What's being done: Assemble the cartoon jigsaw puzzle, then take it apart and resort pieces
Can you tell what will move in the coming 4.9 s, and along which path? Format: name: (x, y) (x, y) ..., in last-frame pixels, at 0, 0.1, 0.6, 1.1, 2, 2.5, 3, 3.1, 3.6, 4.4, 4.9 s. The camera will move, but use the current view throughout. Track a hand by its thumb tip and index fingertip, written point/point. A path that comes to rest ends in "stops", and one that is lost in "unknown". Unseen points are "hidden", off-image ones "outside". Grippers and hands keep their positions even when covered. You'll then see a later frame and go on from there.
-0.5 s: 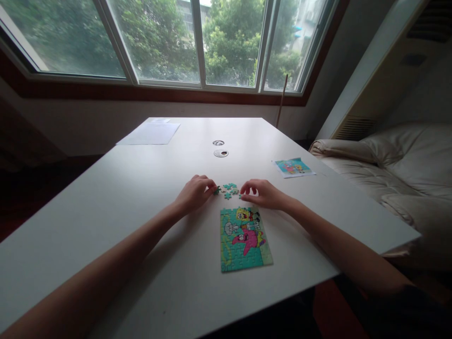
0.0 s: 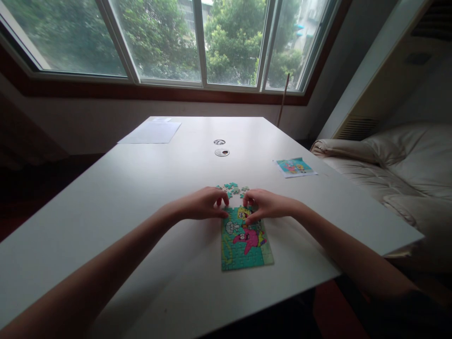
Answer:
cartoon jigsaw puzzle: (246, 237) (246, 237) (248, 234) (246, 225) (235, 224) stops
left hand: (226, 216)/(227, 209) (226, 219)/(227, 210) (227, 216)/(230, 210) (233, 207)/(235, 207) (234, 198)/(231, 194) (231, 196)/(231, 192) (231, 196)/(230, 192) (231, 195)/(231, 192) (235, 196)/(234, 196) (226, 198)/(229, 193) (224, 200)/(227, 200)
right hand: (247, 225)/(246, 209) (247, 224)/(247, 208) (246, 216)/(239, 209) (245, 201)/(242, 203) (243, 192)/(245, 189) (246, 190)/(243, 188) (244, 187)/(242, 186) (241, 190)/(239, 187) (238, 189)/(237, 186) (237, 200)/(233, 195) (243, 191)/(241, 189)

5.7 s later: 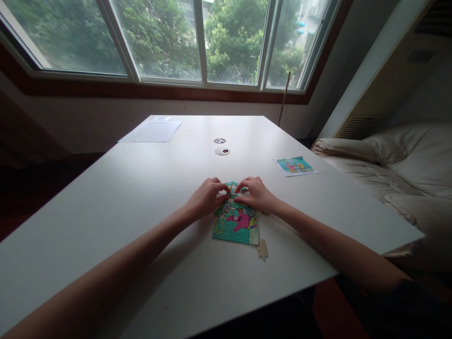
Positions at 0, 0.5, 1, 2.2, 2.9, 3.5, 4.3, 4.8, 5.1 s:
beige cardboard puzzle fragment: (263, 249) (263, 249) (263, 249) (263, 249) (263, 249) (263, 249) (263, 249) (267, 243) (267, 197)
yellow and black puzzle piece: (266, 211) (266, 211) (266, 211) (266, 211) (266, 211) (253, 194) (251, 195) hidden hidden
left hand: (227, 196)/(230, 195) (233, 190)/(234, 190) (233, 185)/(234, 186) (220, 214)/(223, 206) (215, 203)/(221, 199) (222, 195)/(227, 193) (225, 191)/(227, 188) (225, 217)/(222, 204) (223, 222)/(221, 210)
right hand: (235, 200)/(236, 194) (239, 192)/(240, 187) (242, 188)/(242, 182) (249, 188)/(247, 189) (251, 189)/(250, 189) (249, 197)/(254, 195) (248, 189)/(251, 191) (270, 253)/(257, 219) (264, 200)/(269, 196)

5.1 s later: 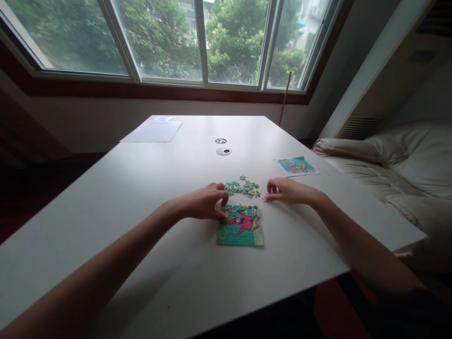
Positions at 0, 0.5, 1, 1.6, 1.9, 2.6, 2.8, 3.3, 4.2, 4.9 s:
beige cardboard puzzle fragment: (269, 196) (268, 202) (263, 203) (259, 195) (243, 193) hidden hidden hidden hidden hidden
left hand: (225, 221)/(223, 209) (227, 223)/(222, 213) (232, 212)/(224, 211) (233, 207)/(230, 209) (241, 201)/(238, 202) (227, 192)/(221, 193) (228, 206)/(224, 203) (224, 215)/(225, 211) (226, 202)/(227, 203) (238, 213)/(238, 207)
right hand: (266, 199)/(271, 196) (270, 210)/(270, 199) (268, 210)/(265, 205) (260, 196)/(261, 195) (243, 194)/(246, 192) (251, 188)/(252, 186) (247, 200)/(247, 198) (238, 217)/(236, 208) (243, 213)/(241, 208) (242, 201)/(240, 198)

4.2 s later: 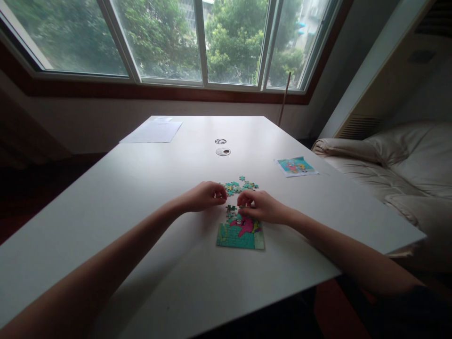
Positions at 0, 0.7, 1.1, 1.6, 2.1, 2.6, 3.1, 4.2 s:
cartoon jigsaw puzzle: (241, 230) (232, 226) stops
left hand: (225, 202)/(226, 203) (236, 213)/(237, 207) (239, 203)/(238, 203) (233, 193)/(229, 196) (218, 188)/(216, 190) (229, 216)/(232, 208) (226, 212)/(228, 207) (224, 205)/(223, 203)
right hand: (241, 213)/(239, 208) (240, 201)/(239, 198) (241, 197)/(242, 192) (242, 205)/(241, 197) (245, 216)/(245, 213) (252, 212)/(248, 205) (246, 215)/(243, 211) (250, 213)/(245, 206)

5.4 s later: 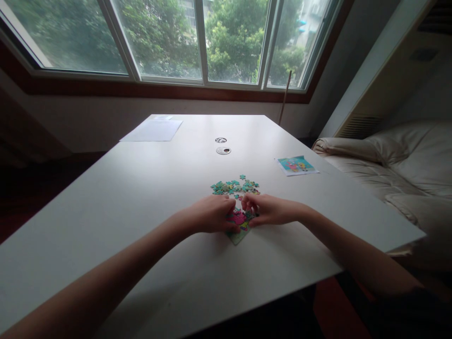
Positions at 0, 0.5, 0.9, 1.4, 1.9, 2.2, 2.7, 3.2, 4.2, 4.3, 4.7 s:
left hand: (238, 228)/(229, 218) (240, 232)/(225, 229) (237, 221)/(235, 214) (237, 218)/(235, 219) (235, 210)/(234, 213) (235, 207)/(227, 209) (246, 206)/(243, 209) (237, 196)/(236, 191) (221, 194)/(213, 198) (222, 199)/(213, 202) (220, 230)/(210, 218)
right hand: (252, 228)/(245, 212) (249, 220)/(240, 212) (250, 219)/(241, 207) (252, 218)/(244, 209) (250, 217)/(243, 207) (250, 214)/(243, 203) (247, 201)/(248, 191) (247, 198)/(248, 189) (248, 199)/(245, 198) (244, 207)/(240, 205) (242, 206)/(240, 207)

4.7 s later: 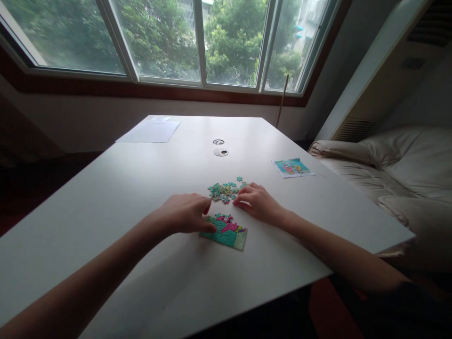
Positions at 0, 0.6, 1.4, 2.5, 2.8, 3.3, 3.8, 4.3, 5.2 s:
cartoon jigsaw puzzle: (225, 232) (232, 234) (232, 231) (227, 233) (227, 233) (226, 231) (227, 232) (227, 233) (223, 212)
left hand: (214, 229)/(205, 218) (225, 235)/(213, 224) (220, 227)/(216, 224) (207, 203)/(207, 205) (197, 200)/(199, 194) (214, 234)/(216, 221) (218, 242)/(210, 228) (218, 245)/(218, 226) (221, 205)/(219, 208)
right hand: (237, 206)/(234, 207) (229, 230)/(227, 217) (228, 220)/(228, 215) (234, 209)/(229, 203) (235, 212)/(231, 212) (230, 246)/(232, 224) (235, 243)/(235, 219) (236, 245)/(236, 222) (227, 212)/(224, 206)

